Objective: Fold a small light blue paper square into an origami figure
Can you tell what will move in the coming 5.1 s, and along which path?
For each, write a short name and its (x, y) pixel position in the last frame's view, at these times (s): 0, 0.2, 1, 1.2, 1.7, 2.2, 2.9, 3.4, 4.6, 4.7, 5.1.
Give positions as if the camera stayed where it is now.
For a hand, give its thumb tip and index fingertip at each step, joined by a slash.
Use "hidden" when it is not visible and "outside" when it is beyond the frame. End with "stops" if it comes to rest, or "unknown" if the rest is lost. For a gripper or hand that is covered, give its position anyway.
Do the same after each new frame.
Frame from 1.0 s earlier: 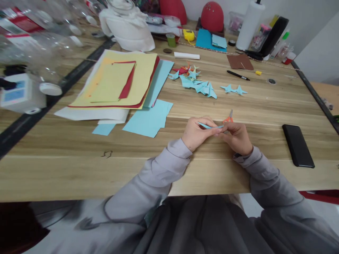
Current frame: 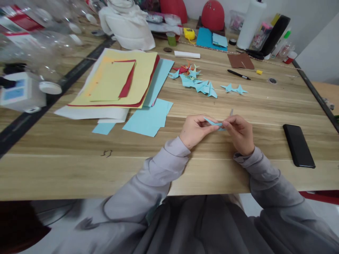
light blue folded paper figure: (217, 124) (218, 124) (216, 127) (218, 125) (217, 126) (215, 123) (212, 120) stops
left hand: (224, 129)/(219, 124) (223, 126)/(218, 123) (215, 111)/(213, 127) (212, 109)/(214, 122) (213, 112)/(212, 122) (216, 118)/(211, 124) (220, 120)/(212, 123) (220, 120)/(212, 120) (222, 122)/(213, 125) stops
right hand: (223, 122)/(223, 127) (216, 129)/(220, 126) (212, 132)/(219, 133) (215, 128)/(220, 132) (214, 130)/(219, 133) (218, 123)/(219, 131) (226, 117)/(221, 128) (220, 123)/(221, 118) (218, 125)/(221, 130) (218, 125)/(221, 129) (226, 122)/(225, 123)

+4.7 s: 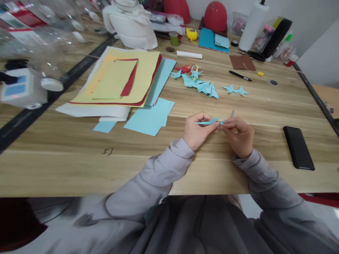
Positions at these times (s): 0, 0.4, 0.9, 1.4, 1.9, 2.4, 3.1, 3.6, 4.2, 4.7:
left hand: (224, 123)/(214, 125) (223, 125)/(213, 123) (224, 128)/(217, 126) (225, 123)/(215, 122) (225, 123)/(214, 122) (226, 124)/(215, 124) (221, 118)/(217, 119) (223, 123)/(215, 120) (218, 120)/(214, 122) (217, 120)/(211, 123)
right hand: (220, 126)/(222, 130) (227, 123)/(226, 124) (223, 126)/(223, 123) (220, 126)/(221, 131) (220, 127)/(221, 131) (220, 127)/(221, 130) (220, 125)/(221, 127) (222, 123)/(224, 125) (224, 123)/(226, 116) (219, 125)/(217, 124)

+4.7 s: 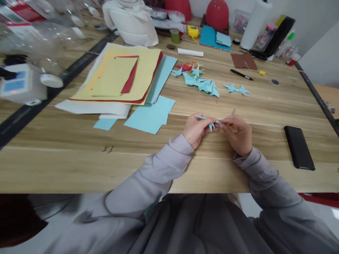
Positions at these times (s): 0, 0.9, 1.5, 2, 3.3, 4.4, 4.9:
left hand: (218, 118)/(212, 121) (224, 126)/(219, 120) (223, 124)/(217, 119) (223, 126)/(218, 122) stops

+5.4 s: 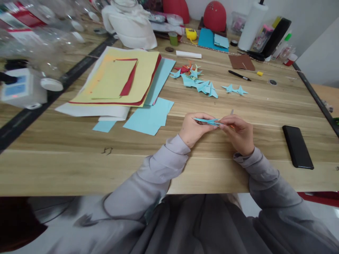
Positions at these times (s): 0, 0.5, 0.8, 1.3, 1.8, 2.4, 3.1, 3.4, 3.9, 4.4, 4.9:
light blue folded paper figure: (212, 122) (212, 122) (213, 126) (210, 119) (210, 118) (214, 125) (219, 119) (220, 119) (219, 123) (215, 124) (218, 125)
left hand: (220, 127)/(216, 122) (221, 127)/(216, 122) (222, 130)/(218, 125) (217, 122)/(212, 118) (217, 122)/(212, 117) (216, 125)/(221, 123) (220, 122)/(216, 119) (221, 124)/(216, 120) (221, 123)/(216, 122) (219, 118)/(215, 120) (223, 125)/(218, 123)
right hand: (219, 126)/(219, 124) (230, 115)/(225, 123) (227, 117)/(226, 124) (218, 125)/(219, 130) (221, 122)/(221, 128) (220, 122)/(218, 133) (219, 125)/(219, 128) (218, 126)/(219, 130) (217, 128)/(218, 133) (214, 131)/(214, 131) (215, 129)/(215, 132)

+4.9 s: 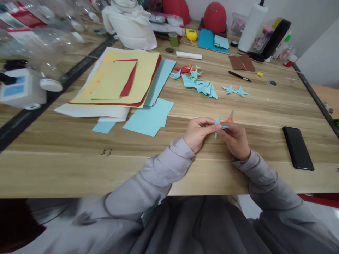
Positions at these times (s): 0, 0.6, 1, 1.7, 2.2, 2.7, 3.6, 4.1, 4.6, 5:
light blue folded paper figure: (218, 126) (223, 120) (221, 124) (217, 123) (218, 124) (217, 124) (213, 121) (212, 115) stops
small orange-handled scissors: (230, 119) (230, 119) (230, 119) (230, 119) (230, 119) (230, 119) (230, 120) (228, 123) (223, 118) (221, 125)
left hand: (224, 126)/(219, 124) (225, 129)/(216, 120) (224, 128)/(224, 122) (220, 126)/(220, 121) (218, 126)/(221, 123) (215, 126)/(220, 124) (215, 121)/(216, 120) (212, 117)/(214, 115) stops
right hand: (216, 130)/(215, 133) (221, 125)/(222, 132) (220, 128)/(219, 129) (222, 126)/(218, 127) (223, 126)/(219, 126) (223, 128)/(219, 128) (231, 123)/(229, 123) (233, 127)/(232, 120) (223, 124)/(223, 120) (227, 128)/(218, 133)

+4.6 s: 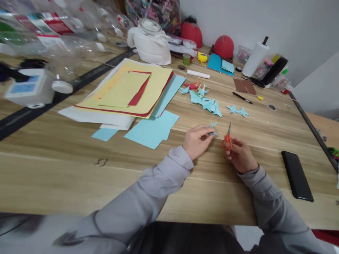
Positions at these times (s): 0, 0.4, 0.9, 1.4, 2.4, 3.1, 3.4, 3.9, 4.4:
small orange-handled scissors: (228, 139) (226, 147) (226, 150) stops
right hand: (226, 144)/(226, 139) (231, 149)/(220, 152) (229, 151)/(221, 155) (226, 152)/(220, 156) stops

